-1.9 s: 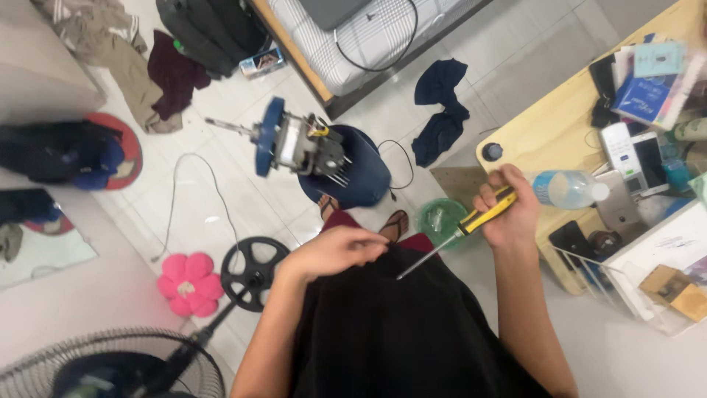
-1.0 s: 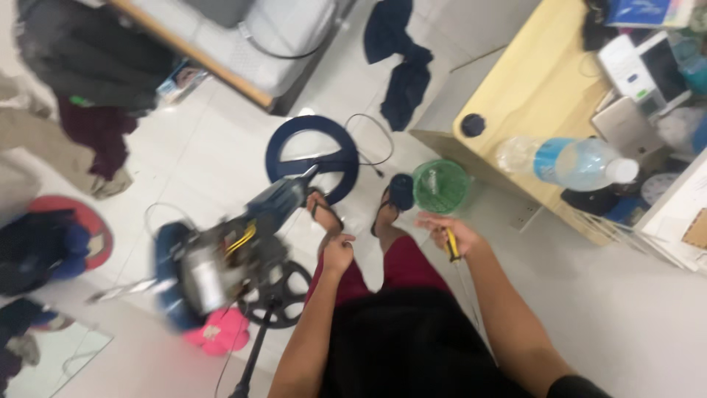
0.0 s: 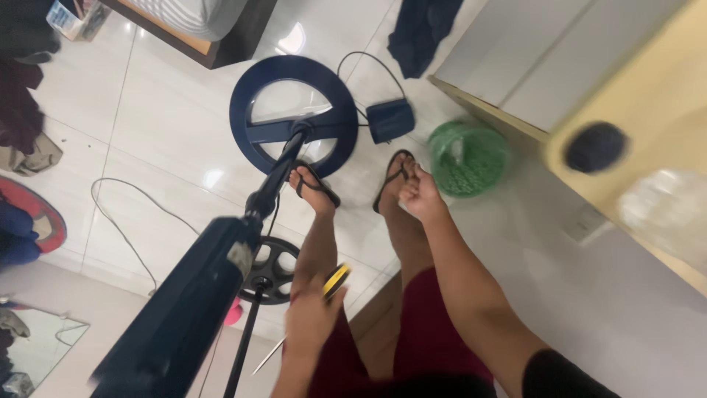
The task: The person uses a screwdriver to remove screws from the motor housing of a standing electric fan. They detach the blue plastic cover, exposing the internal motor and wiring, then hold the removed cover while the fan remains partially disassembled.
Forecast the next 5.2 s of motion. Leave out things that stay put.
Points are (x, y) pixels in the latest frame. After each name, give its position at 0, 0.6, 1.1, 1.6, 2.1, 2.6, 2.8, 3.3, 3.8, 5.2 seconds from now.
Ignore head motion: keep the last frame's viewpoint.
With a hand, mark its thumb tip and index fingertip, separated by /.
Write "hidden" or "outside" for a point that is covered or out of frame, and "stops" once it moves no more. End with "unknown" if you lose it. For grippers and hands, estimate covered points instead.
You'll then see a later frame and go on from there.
yellow and black screwdriver: (327, 292) (374, 232) (347, 263) outside outside outside outside (254, 347) (262, 356) (210, 377)
blue plastic motor cover: (390, 119) (421, 144) (407, 206) outside hidden hidden outside outside (294, 395) outside
left hand: (345, 291)/(325, 283) (383, 234)/(373, 223) (356, 264)/(345, 256) outside unknown
right hand: (419, 162)/(416, 171) (418, 151)/(402, 150) (443, 217)/(435, 218) outside/(478, 364) outside outside outside outside outside/(380, 384) (419, 380)/(413, 354)

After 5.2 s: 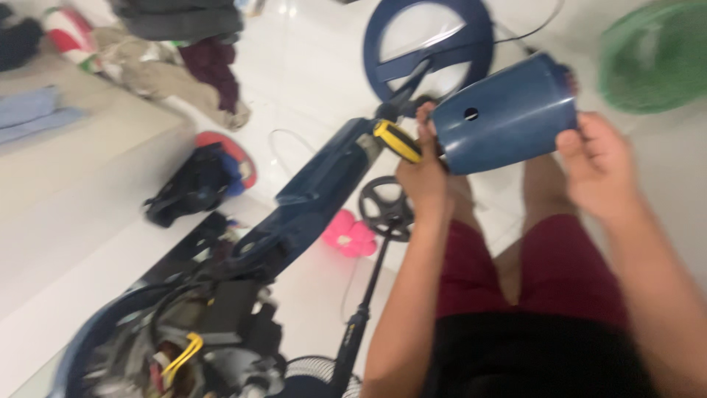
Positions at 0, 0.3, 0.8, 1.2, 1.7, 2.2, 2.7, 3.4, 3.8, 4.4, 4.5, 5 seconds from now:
yellow and black screwdriver: (401, 145) (420, 148) (459, 128) (464, 131) (481, 199) (423, 285) (279, 338) (205, 362) (216, 364) (179, 380) (179, 392) (186, 389)
blue plastic motor cover: (504, 115) (517, 116) (525, 124) (550, 160) (600, 192) (533, 223) (383, 275) (309, 298) (312, 294) (290, 316) (281, 320) (255, 315)
left hand: (423, 127)/(439, 133) (448, 132)/(456, 149) (476, 153)/(462, 102) (511, 151)/(491, 123) (569, 228)/(545, 205) (512, 296)/(484, 267) (354, 326)/(335, 297) (264, 348)/(256, 307) (278, 337)/(262, 308) (238, 360)/(234, 328) (237, 364)/(228, 334) (238, 353)/(223, 334)
right hand: (561, 133)/(554, 126) (590, 110)/(567, 100) (582, 101)/(558, 93) (567, 95)/(535, 101) outside/(674, 205) (634, 224)/(617, 208) (500, 257)/(499, 257) (422, 274)/(403, 251) (413, 302)/(402, 287) (384, 365)/(368, 352) (381, 345)/(353, 313) (348, 290)/(337, 267)

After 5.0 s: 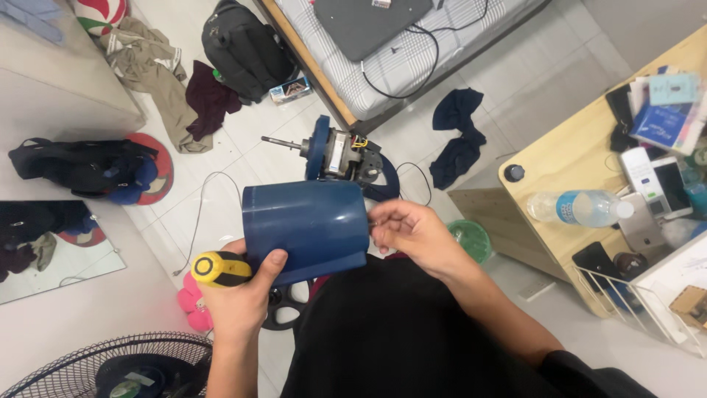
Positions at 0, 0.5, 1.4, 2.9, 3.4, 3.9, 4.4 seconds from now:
yellow and black screwdriver: (221, 269) (203, 246) (251, 178) (319, 130) (290, 125) (283, 127) (282, 131)
blue plastic motor cover: (305, 230) (301, 237) (321, 143) (304, 60) (300, 52) (308, 58) (305, 55)
small metal screw: hidden (361, 231) hidden (382, 179) (377, 165) (382, 168) (385, 169)
left hand: (282, 251)/(269, 239) (259, 241)/(255, 229) (299, 162)/(292, 157) (331, 103)/(311, 107) (313, 103)/(287, 124) (314, 105)/(285, 109) (313, 105)/(284, 112)
right hand: (378, 230)/(370, 219) (379, 236)/(374, 233) (401, 138)/(400, 125) (389, 184)/(382, 179) (387, 173)/(378, 167) (391, 178)/(383, 170) (391, 177)/(385, 171)

